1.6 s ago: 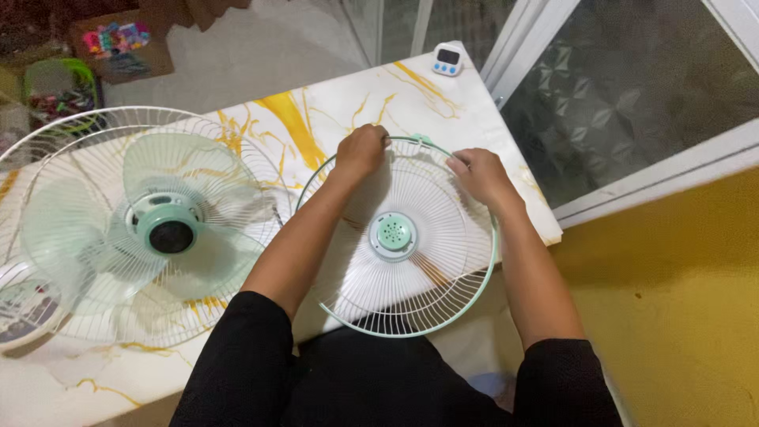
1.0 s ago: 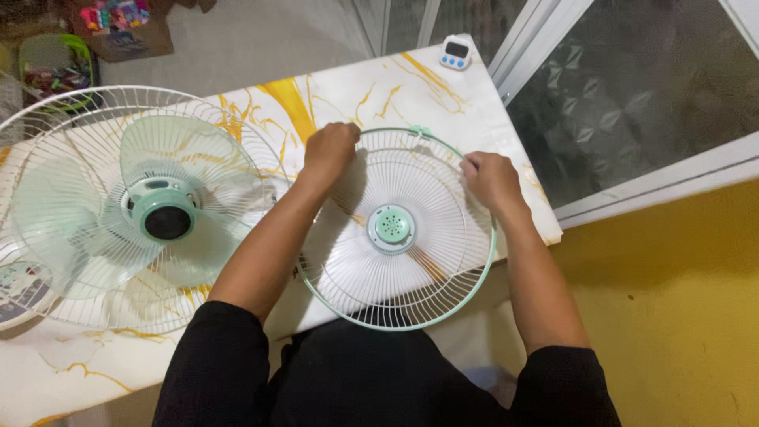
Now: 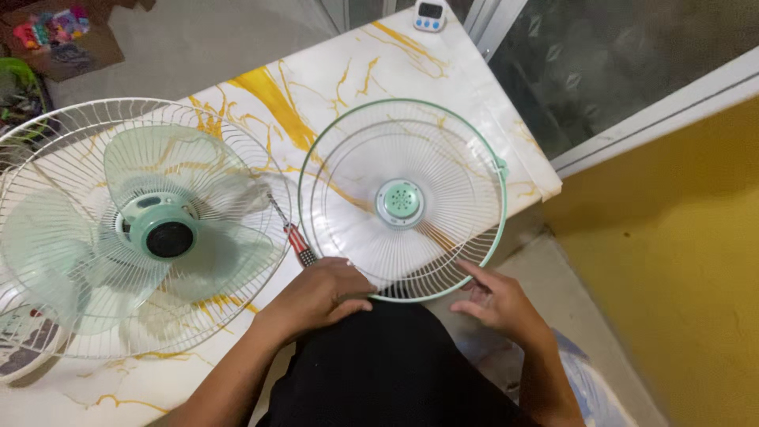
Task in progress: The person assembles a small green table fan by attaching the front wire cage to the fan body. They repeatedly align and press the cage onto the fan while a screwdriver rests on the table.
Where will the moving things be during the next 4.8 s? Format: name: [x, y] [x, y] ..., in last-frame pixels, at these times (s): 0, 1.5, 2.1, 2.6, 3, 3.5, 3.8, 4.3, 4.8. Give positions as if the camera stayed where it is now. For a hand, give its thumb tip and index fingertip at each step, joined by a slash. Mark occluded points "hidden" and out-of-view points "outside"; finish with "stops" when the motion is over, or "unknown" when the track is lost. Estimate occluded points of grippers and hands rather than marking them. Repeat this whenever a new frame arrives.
round wire front cage with green rim: [401, 202] [384, 217] [395, 208] [401, 206] [401, 199] [387, 192] stops
green and white table fan body: [154, 231] [154, 231] [154, 231] [154, 231] [154, 231] [204, 218] [203, 214] [152, 214] [120, 230]
left hand: [368, 308]/[370, 293] [330, 315]/[319, 297] [360, 312]/[346, 296] [372, 307]/[358, 293] [278, 300]/[262, 288] [26, 329]/outside [2, 343]/outside outside outside
right hand: [458, 300]/[461, 261] [443, 142]/[448, 120] [315, 153]/[306, 147] [332, 149]/[311, 117] [418, 144]/[425, 94] [258, 137]/[248, 113] [229, 107]/[225, 114] [168, 103]/[169, 113] [163, 121]/[160, 104]

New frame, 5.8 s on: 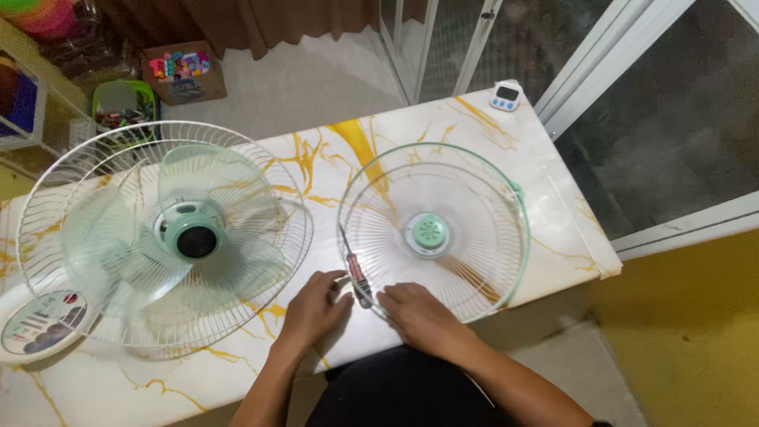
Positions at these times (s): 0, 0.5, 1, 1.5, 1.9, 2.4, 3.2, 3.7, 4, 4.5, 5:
round wire front cage with green rim: [428, 234] [411, 234] [405, 240] [409, 249] [417, 242] [405, 238] [397, 242] [413, 260] [419, 255] stops
left hand: [350, 298]/[345, 277] [337, 273]/[312, 256] [322, 263]/[312, 245] [321, 249]/[313, 233] [336, 253]/[314, 227] [367, 332]/[370, 316] [349, 307]/[349, 287] [368, 230]/[358, 193] [364, 189]/[362, 185] [405, 175]/[403, 155] [389, 174]/[388, 173]
right hand: [389, 320]/[379, 295] [406, 305]/[410, 282] [490, 252]/[507, 232] [473, 185]/[476, 184] [449, 161]/[446, 156] [465, 335]/[448, 317] [492, 305]/[509, 276] [487, 201]/[490, 192] [452, 176]/[455, 177] [450, 172]/[447, 165] [513, 230]/[511, 227]

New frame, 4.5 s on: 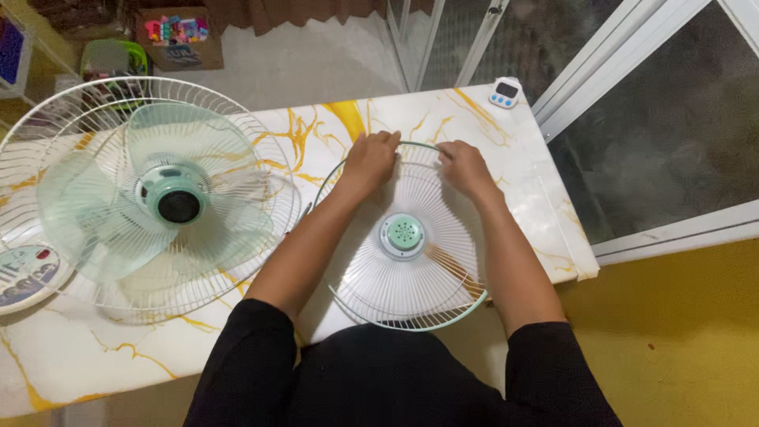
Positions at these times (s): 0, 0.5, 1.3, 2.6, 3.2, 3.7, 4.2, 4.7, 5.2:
round wire front cage with green rim: [402, 235] [405, 235] [393, 212] [388, 222] [394, 227] [398, 230] [401, 227] [387, 235] [381, 229]
left hand: [396, 156]/[396, 136] [381, 154]/[380, 152] [339, 299]/[345, 287] [301, 239]/[292, 208] [308, 241]/[300, 207] [314, 235]/[307, 223] [323, 236]/[308, 216] [303, 236]/[291, 214] [303, 241]/[290, 210]
right hand: [441, 158]/[440, 151] [497, 220]/[496, 217] [414, 311]/[420, 297] [477, 253]/[486, 246] [405, 141]/[408, 140] [389, 138]/[396, 138] [378, 142]/[365, 141] [428, 161]/[434, 155] [464, 238]/[485, 220]

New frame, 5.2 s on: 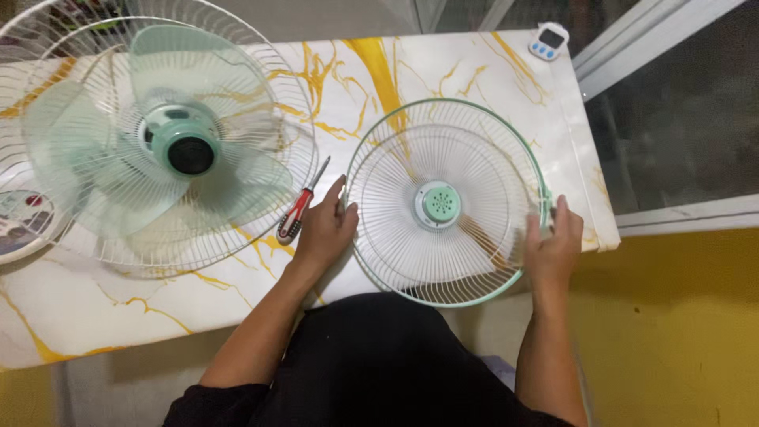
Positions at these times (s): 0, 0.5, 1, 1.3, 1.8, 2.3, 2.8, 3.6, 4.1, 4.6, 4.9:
round wire front cage with green rim: [440, 204] [434, 194] [429, 190] [433, 206] [440, 210] [446, 212] [449, 202] [449, 198] [449, 205] [448, 207] [455, 212]
left hand: [357, 212]/[342, 178] [361, 231]/[331, 182] [361, 239]/[342, 191] [351, 232]/[334, 190] [349, 216]/[340, 189] [356, 200]/[348, 183] [422, 110]/[418, 109] [392, 123]/[389, 113] [441, 110]/[438, 106] [484, 120]/[488, 110] [466, 119]/[468, 107]
right hand: [529, 218]/[552, 201] [416, 298]/[413, 285] [374, 274]/[368, 252] [456, 265]/[474, 249] [538, 211]/[543, 208] [515, 159]/[518, 155] [467, 105]/[465, 102] [538, 158]/[540, 165] [520, 150]/[522, 150] [520, 141]/[518, 142] [529, 146]/[532, 133]

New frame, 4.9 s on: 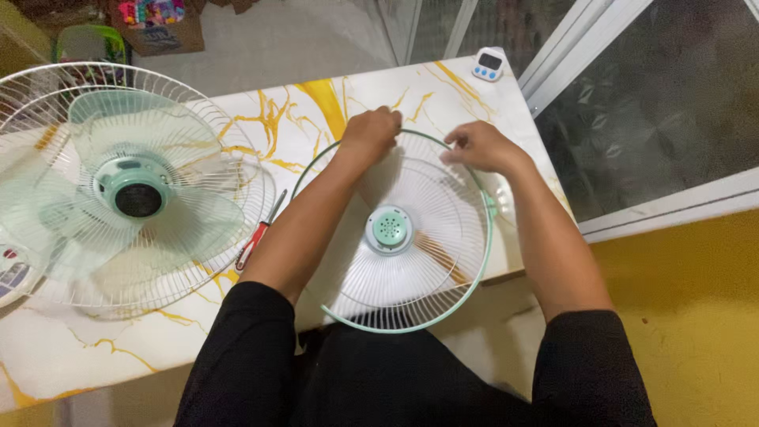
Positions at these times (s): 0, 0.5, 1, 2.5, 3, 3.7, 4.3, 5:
round wire front cage with green rim: [389, 229] [385, 233] [391, 218] [358, 198] [357, 215] [354, 218] [372, 213] [385, 212]
left hand: [388, 139]/[389, 128] [396, 146]/[395, 141] [364, 144]/[360, 131] [297, 265]/[279, 230] [305, 304]/[307, 295] [302, 304]/[303, 296] [334, 308]/[338, 304] [337, 259]/[337, 242]
right hand: [446, 157]/[450, 145] [446, 163]/[445, 162] [454, 155]/[455, 152] [416, 282]/[438, 253] [341, 318]/[342, 302] [356, 323]/[357, 309] [381, 319]/[384, 303] [451, 275]/[455, 259]

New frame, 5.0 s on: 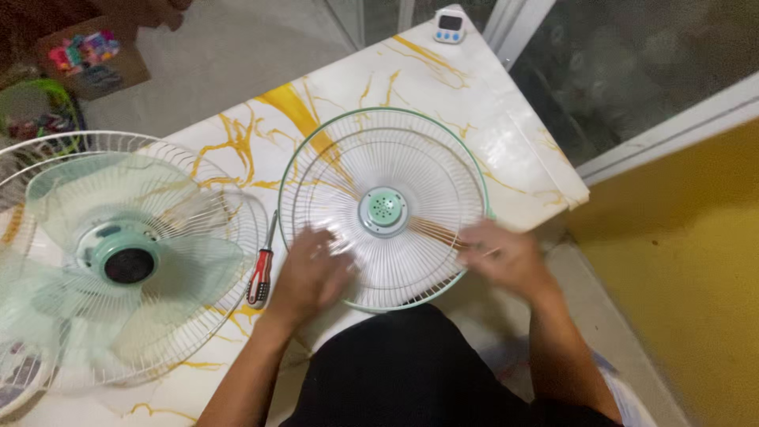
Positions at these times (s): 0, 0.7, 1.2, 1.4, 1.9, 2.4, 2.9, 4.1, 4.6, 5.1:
round wire front cage with green rim: [383, 210] [389, 215] [388, 210] [393, 206] [394, 208] [390, 213] [375, 224] [377, 220] [391, 219] [391, 219]
left hand: [347, 269]/[343, 252] [294, 221]/[285, 194] [297, 189]/[287, 170] [301, 182]/[297, 159] [307, 231]/[297, 226] [316, 262]/[286, 228] [335, 324]/[333, 291] [309, 276]/[302, 260] [299, 247]/[291, 235] [314, 187]/[289, 156]
right hand: [463, 254]/[463, 238] [411, 119]/[410, 115] [352, 124]/[348, 118] [317, 152]/[307, 150] [351, 121]/[355, 117] [476, 188]/[476, 163] [420, 340]/[414, 303] [468, 256]/[487, 230] [483, 221]/[503, 196] [469, 177]/[475, 170]

